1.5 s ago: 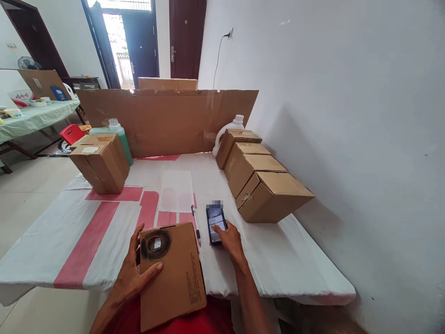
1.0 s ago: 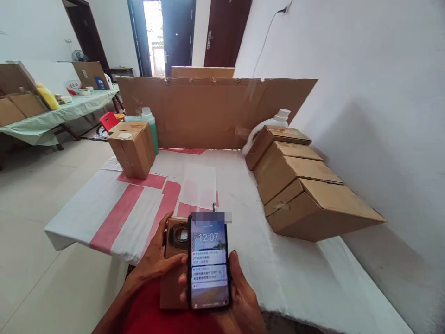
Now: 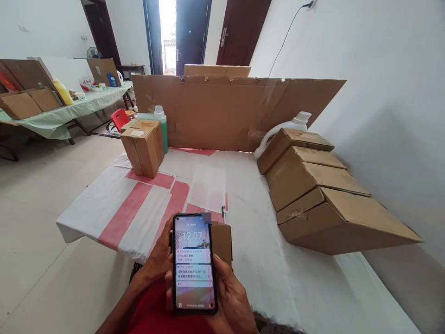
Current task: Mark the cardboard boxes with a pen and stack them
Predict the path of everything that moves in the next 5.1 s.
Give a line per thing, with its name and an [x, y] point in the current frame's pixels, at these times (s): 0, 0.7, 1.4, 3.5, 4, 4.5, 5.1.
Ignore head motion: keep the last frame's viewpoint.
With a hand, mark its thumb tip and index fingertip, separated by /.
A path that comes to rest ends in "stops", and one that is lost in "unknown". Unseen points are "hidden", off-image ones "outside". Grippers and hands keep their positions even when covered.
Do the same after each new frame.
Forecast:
black smartphone: [193, 263] [251, 240] [250, 236] stops
flat cardboard box with black text: [221, 244] [193, 245] [199, 235] hidden [354, 250] stops
narrow cardboard box with white label: [140, 151] [140, 151] [140, 151] [152, 154] [192, 180] [200, 182] [206, 205]
left hand: [191, 253]/[182, 214] [185, 222]/[173, 206] [167, 244]/[169, 230] unknown
right hand: [210, 251]/[181, 251] [261, 230]/[255, 243] [216, 259]/[220, 239] [172, 168]/[172, 165] [209, 196]/[201, 200] [214, 206]/[209, 199] [222, 202]/[215, 189]

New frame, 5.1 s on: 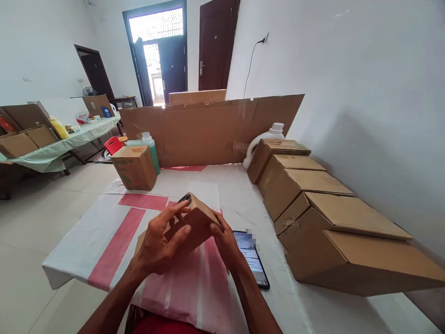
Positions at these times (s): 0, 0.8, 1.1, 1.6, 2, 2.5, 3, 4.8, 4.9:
black smartphone: [252, 260] [252, 260] [252, 260] [252, 260] [252, 260] [252, 260] [243, 255] [192, 282] [195, 280]
black and clear pen: [220, 235] [220, 232] [214, 241] [229, 245] [251, 214] [209, 228] [212, 236] stops
narrow cardboard box with white label: [182, 230] [192, 289] [185, 287] [175, 288] [175, 286] [184, 280] [185, 290] outside outside
left hand: [185, 224]/[186, 201] [190, 252]/[186, 221] [192, 259]/[184, 216] [192, 265]/[185, 221] [190, 263]/[183, 221] [185, 256]/[179, 220] [188, 259]/[181, 221] unknown
right hand: [210, 222]/[204, 208] [210, 235]/[211, 236] [212, 243]/[219, 249] [211, 241]/[204, 237] [234, 210]/[227, 214] [209, 235]/[216, 233] [236, 258]/[249, 256] [209, 264]/[178, 268] [211, 263]/[180, 267]

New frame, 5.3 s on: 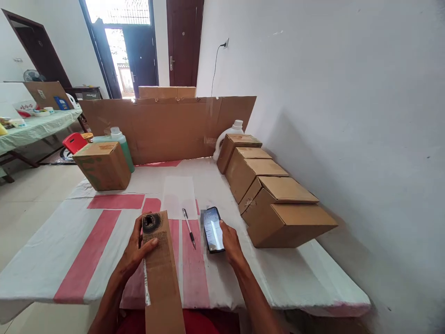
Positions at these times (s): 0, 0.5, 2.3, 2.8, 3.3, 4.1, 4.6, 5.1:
narrow cardboard box with white label: [161, 272] [160, 264] hidden hidden hidden hidden hidden [282, 246]
cardboard box with green print: [103, 166] [103, 166] [103, 166] [110, 168] [115, 169] [130, 183] [130, 207] [132, 234]
left hand: [156, 234]/[151, 215] [150, 222]/[151, 209] [209, 232]/[199, 211] unknown
right hand: [220, 217]/[217, 232] [222, 228]/[221, 228] unknown

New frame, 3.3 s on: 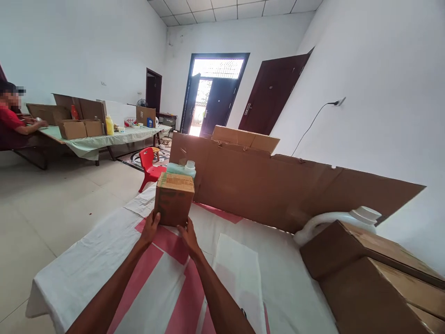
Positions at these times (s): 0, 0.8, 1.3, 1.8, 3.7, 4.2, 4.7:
cardboard box with green print: [174, 199] [184, 224] [177, 262] outside outside outside outside
left hand: [159, 213]/[158, 209] [156, 242]/[151, 234] [146, 267]/[157, 269] [114, 324]/[139, 294] outside outside outside
right hand: [177, 224]/[182, 213] [210, 217]/[205, 213] [212, 262]/[202, 251] outside outside outside outside

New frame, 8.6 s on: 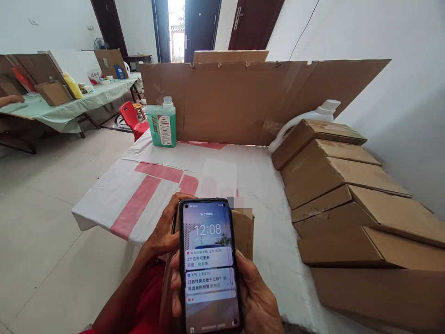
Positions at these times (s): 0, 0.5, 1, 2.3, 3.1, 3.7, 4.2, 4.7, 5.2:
black smartphone: [209, 266] [250, 245] [281, 228] [260, 231] stops
narrow cardboard box with white label: [379, 295] [379, 295] [379, 295] [379, 295] [379, 295] [379, 295] [379, 295] [268, 241] [200, 208]
cardboard box with green print: hidden hidden [203, 264] [183, 225] [153, 142] [154, 136] stops

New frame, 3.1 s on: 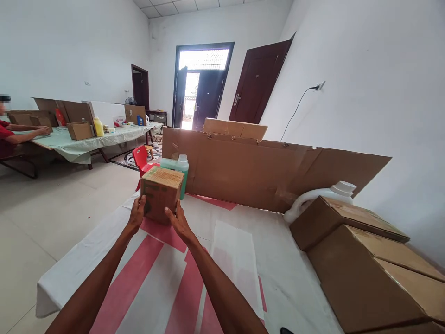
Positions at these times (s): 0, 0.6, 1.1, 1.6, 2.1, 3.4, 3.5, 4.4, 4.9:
narrow cardboard box with white label: outside outside outside outside [207, 304] [211, 286] [207, 269] outside outside
right hand: [166, 207]/[178, 198] [161, 201]/[173, 193] outside unknown

